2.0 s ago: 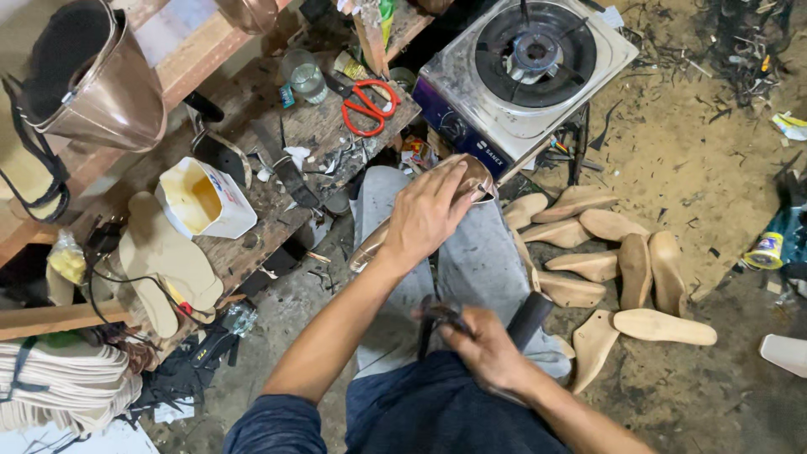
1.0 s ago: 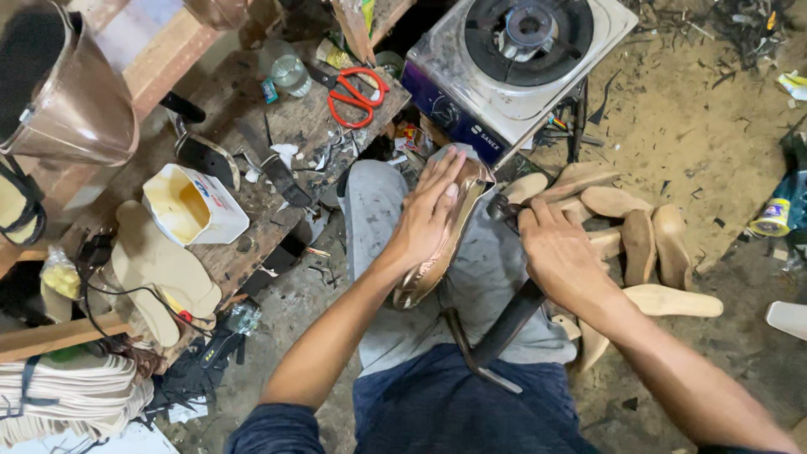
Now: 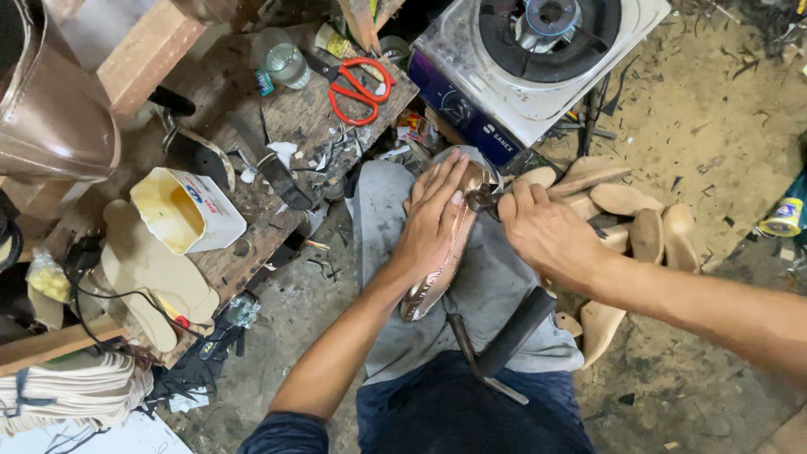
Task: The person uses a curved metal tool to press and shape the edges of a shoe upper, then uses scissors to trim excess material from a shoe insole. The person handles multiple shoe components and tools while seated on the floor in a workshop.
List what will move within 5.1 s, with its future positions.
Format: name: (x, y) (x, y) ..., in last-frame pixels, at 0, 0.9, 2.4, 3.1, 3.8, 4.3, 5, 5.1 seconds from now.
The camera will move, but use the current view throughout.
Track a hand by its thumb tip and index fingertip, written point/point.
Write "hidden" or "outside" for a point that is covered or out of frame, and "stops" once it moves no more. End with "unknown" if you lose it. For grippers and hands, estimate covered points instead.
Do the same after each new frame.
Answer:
bronze shoe on wooden last: (444, 245) (442, 244) (435, 243) (443, 261) (426, 254) stops
black metal pincers: (494, 202) (498, 199) (496, 203) (435, 367) stops
curved metal hammer with black handle: (504, 343) (504, 343) (504, 343) (510, 365) (524, 227) (590, 266) (611, 273) (527, 230)
left hand: (458, 195)/(464, 158) (464, 187)/(477, 152) (470, 183)/(475, 170) (474, 246)/(447, 170) (463, 243)/(468, 177) (462, 241)/(458, 179) stops
right hand: (528, 230)/(522, 209) (508, 226)/(520, 212) (487, 215)/(496, 219) (535, 349)/(505, 343) (523, 257)/(538, 238) (535, 263)/(550, 247) (548, 254)/(552, 248) (522, 248)/(528, 241)

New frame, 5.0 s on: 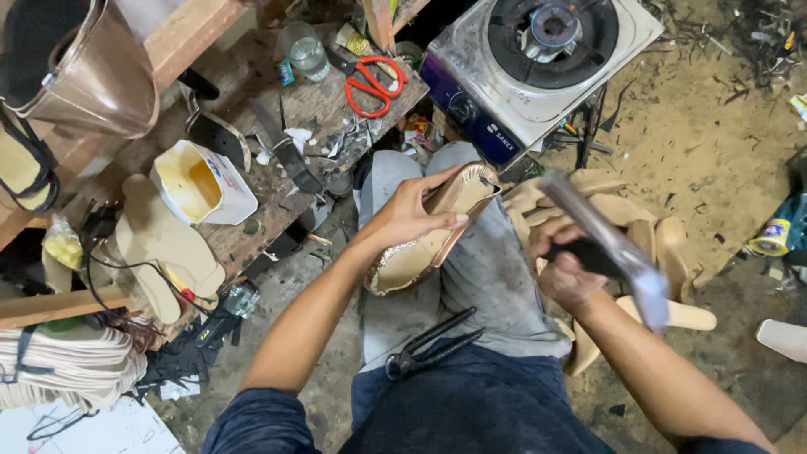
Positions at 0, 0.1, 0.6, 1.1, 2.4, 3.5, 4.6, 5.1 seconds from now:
bronze shoe on wooden last: (431, 233) (426, 232) (432, 236) (429, 239) (464, 186) (428, 230) (613, 5) (548, 71)
curved metal hammer with black handle: (598, 250) (523, 216) (579, 249) (513, 237) (536, 199) (521, 346) stops
left hand: (463, 219)/(462, 164) (464, 223)/(465, 165) (465, 224)/(467, 165) (464, 227)/(464, 167) (482, 206)/(483, 158) (437, 259)/(405, 184) (399, 230)/(405, 217) (393, 219)/(396, 206)
right hand: (541, 234)/(546, 230) (517, 235)/(524, 229) (524, 238)/(528, 233) (511, 249)/(522, 234) (530, 223)/(541, 197) (515, 265)/(520, 265) (605, 57)/outside (547, 83)/(553, 76)

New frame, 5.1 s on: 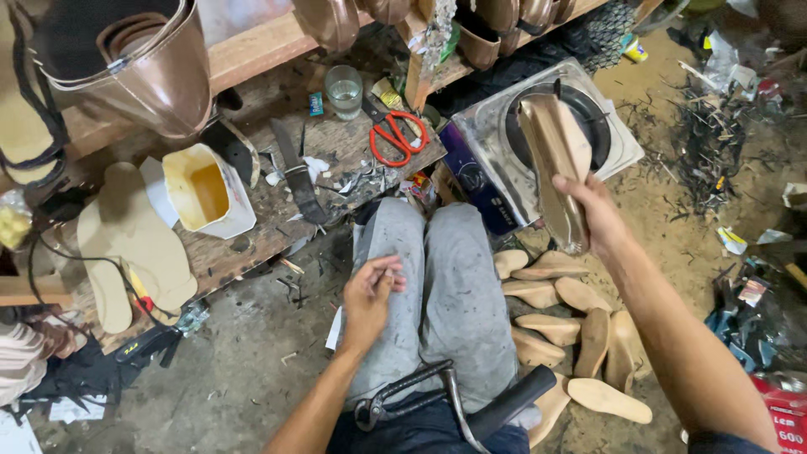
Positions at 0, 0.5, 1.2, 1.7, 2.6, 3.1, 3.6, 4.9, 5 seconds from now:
bronze shoe on wooden last: (557, 170) (438, 291) (417, 273) (402, 278) (408, 291) (419, 304) (417, 301) (409, 301) (407, 302)
black metal pincers: (401, 396) (401, 396) (407, 367) (433, 331) (431, 321) (426, 320) (416, 326) (401, 341) (398, 343)
left hand: (392, 269)/(398, 257) (386, 190)/(403, 206) (384, 195)/(407, 222) (375, 218)/(393, 253) (377, 231)/(402, 260) (406, 289)/(421, 280) (402, 308)/(413, 284) (386, 323)/(402, 291) (386, 322)/(401, 294)
right hand: (558, 181)/(558, 174) (483, 306)/(463, 273) (412, 390)/(407, 367) (440, 362)/(422, 351) (419, 341)/(426, 333) (432, 349)/(438, 326) (418, 351)/(427, 334) (396, 365)/(403, 360) (393, 358)/(404, 348)

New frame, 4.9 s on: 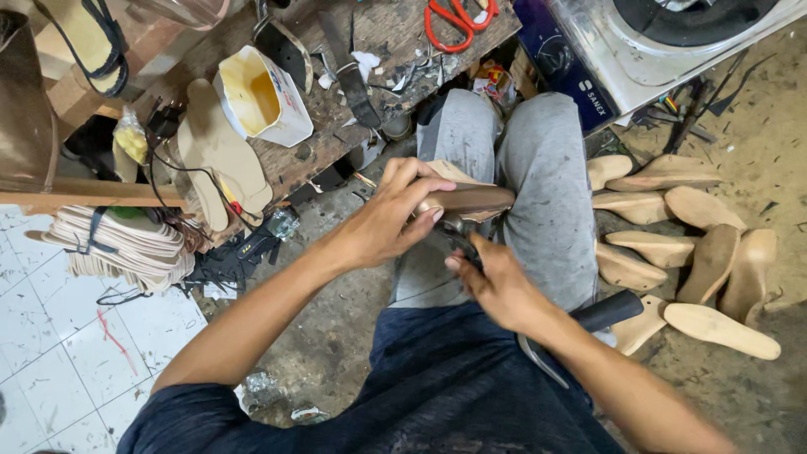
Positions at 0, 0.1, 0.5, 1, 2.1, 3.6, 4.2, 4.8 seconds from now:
bronze shoe on wooden last: (460, 197) (458, 198) (456, 197) (488, 154) (510, 128) (516, 135) (518, 139) (497, 149)
black metal pincers: (462, 245) (457, 245) (450, 242) (455, 291) stops
curved metal hammer with black handle: (580, 324) (580, 324) (580, 324) (554, 333) (567, 222) (501, 159) (500, 162) (559, 330)
left hand: (436, 220)/(452, 185) (436, 219)/(452, 189) (442, 215)/(450, 184) (410, 154)/(421, 122) (474, 147)/(433, 108) (473, 149)/(437, 109) (470, 150)/(435, 110) (472, 177)/(448, 122)
right hand: (450, 264)/(459, 260) (446, 257)/(458, 248) (441, 259)/(453, 249) (564, 326)/(561, 284) (480, 206)/(489, 177) (477, 188)/(487, 172) (484, 185)/(497, 167) (575, 317)/(575, 302)

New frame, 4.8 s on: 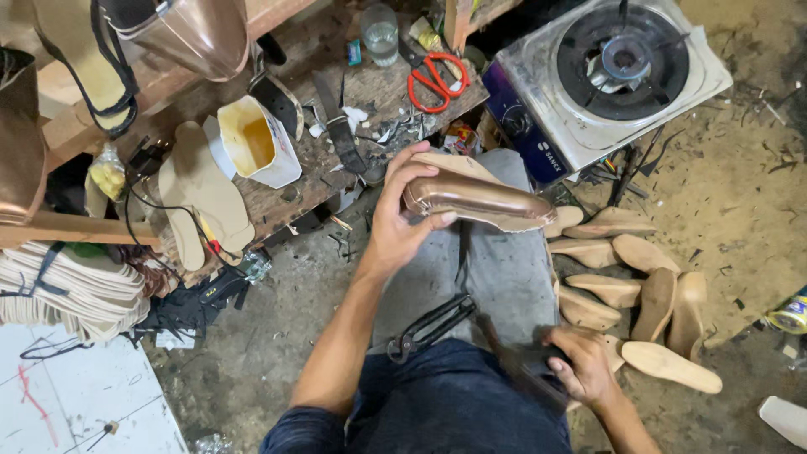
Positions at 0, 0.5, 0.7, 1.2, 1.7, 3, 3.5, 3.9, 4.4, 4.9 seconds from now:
bronze shoe on wooden last: (477, 197) (511, 249) (507, 243) (477, 235) (462, 236) (402, 156) (331, 156) (330, 153) (486, 187) (491, 111)
black metal pincers: (430, 328) (430, 328) (430, 328) (430, 328) (430, 328) (432, 249) (420, 111) (374, 105) (386, 106) (386, 106)
curved metal hammer with black handle: (530, 366) (536, 350) stops
left hand: (454, 220)/(436, 172) (492, 268)/(506, 201) (487, 278)/(437, 205) (432, 199)/(502, 191) (408, 178)/(443, 156) (419, 166)/(404, 139) (309, 140)/(307, 132) (318, 142)/(319, 135) (495, 220)/(491, 171) (508, 220)/(455, 143)
right hand: (546, 350)/(544, 336) (470, 292)/(551, 190) (469, 293)/(557, 190) (453, 330)/(504, 272) (486, 309)/(474, 284) (433, 238)/(425, 251) (427, 135)/(427, 109) (385, 127)/(380, 111) (529, 212)/(529, 185) (487, 256)/(527, 172)

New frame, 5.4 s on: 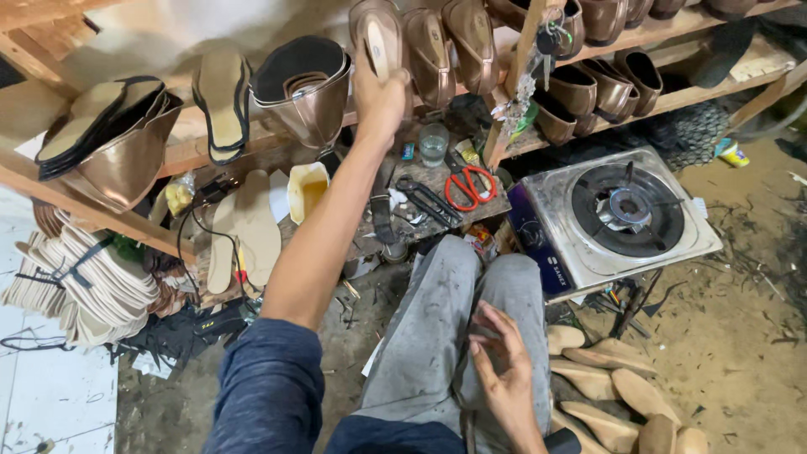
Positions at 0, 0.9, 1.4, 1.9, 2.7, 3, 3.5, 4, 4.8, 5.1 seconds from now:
bronze shoe on wooden last: (377, 40) (382, 88) (382, 88) (382, 88) (382, 88) (382, 88) hidden hidden hidden hidden
nested stack of bronze shoe uppers: (303, 88) (375, 185) (247, 244) (259, 246) stops
black insole with tan underside: (222, 98) (222, 98) (222, 98) (222, 98) (197, 91) (283, 134) (490, 268) (512, 288) (515, 276) (521, 278)
left hand: (400, 73)/(364, 35) (344, 266)/(330, 233) (272, 309)/(253, 291) (217, 146)/(202, 125) (185, 98)/(175, 76) (272, 176)/(252, 127) (458, 262)/(502, 256) (464, 272)/(504, 292) (440, 268)/(476, 292) (445, 269)/(478, 293)
right hand: (473, 345)/(485, 307) (515, 357)/(513, 342) (507, 349)/(504, 338) (503, 352)/(499, 339) (502, 352)/(499, 342) (496, 353)/(491, 341) (476, 364)/(475, 351) (649, 425)/(645, 420) (601, 429)/(625, 428) (519, 407)/(542, 399)

